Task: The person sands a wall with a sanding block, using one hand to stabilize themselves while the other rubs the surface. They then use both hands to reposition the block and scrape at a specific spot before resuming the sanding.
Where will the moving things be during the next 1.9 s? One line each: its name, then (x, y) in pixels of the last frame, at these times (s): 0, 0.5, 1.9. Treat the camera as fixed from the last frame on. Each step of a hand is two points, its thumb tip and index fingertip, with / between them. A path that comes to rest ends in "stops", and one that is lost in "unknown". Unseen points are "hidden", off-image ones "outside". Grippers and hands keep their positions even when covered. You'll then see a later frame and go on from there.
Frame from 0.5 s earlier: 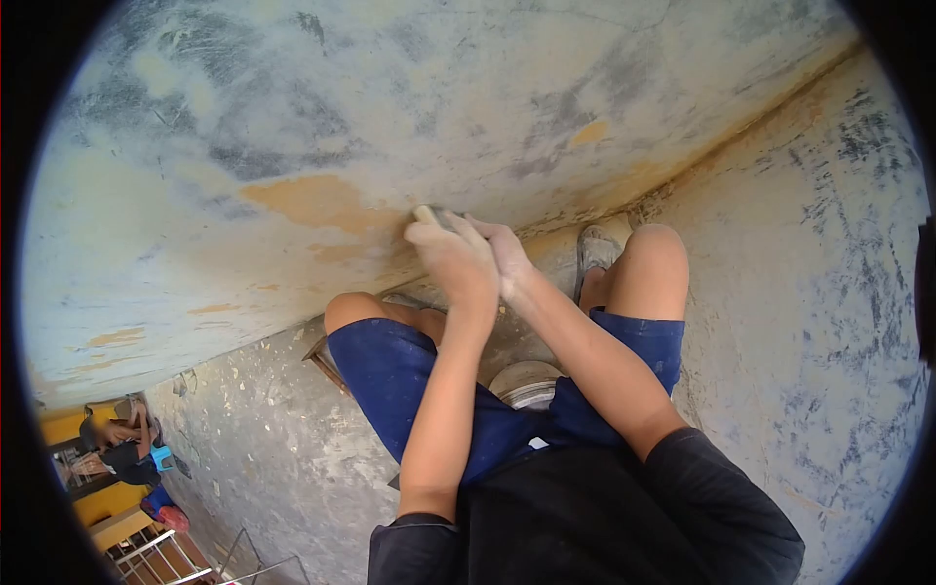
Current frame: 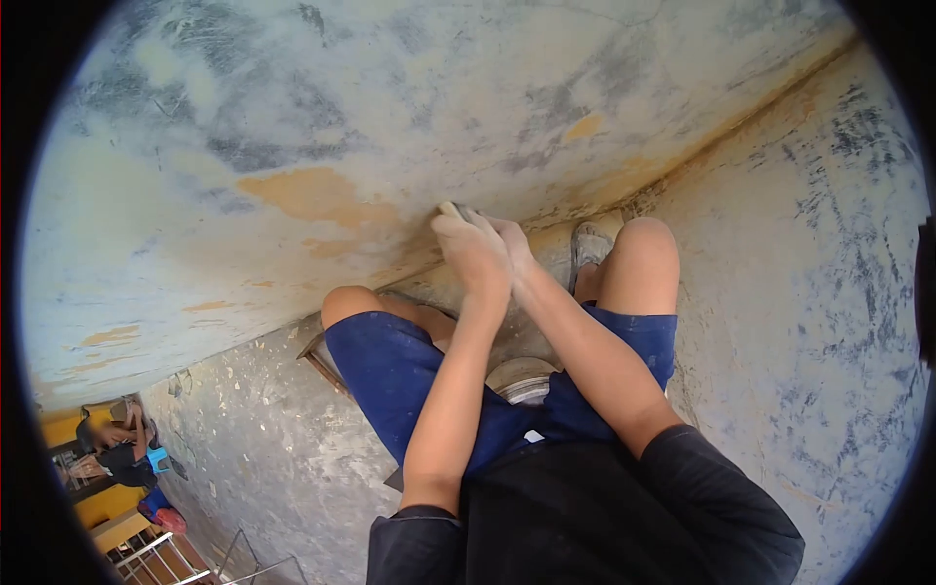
sanding block: (458, 214) (459, 213) (416, 218)
left hand: (469, 208)/(455, 216) (471, 205)/(458, 212) (434, 206)/(420, 220)
right hand: (476, 212)/(449, 213) (472, 210)/(449, 209) (445, 214)/(426, 219)

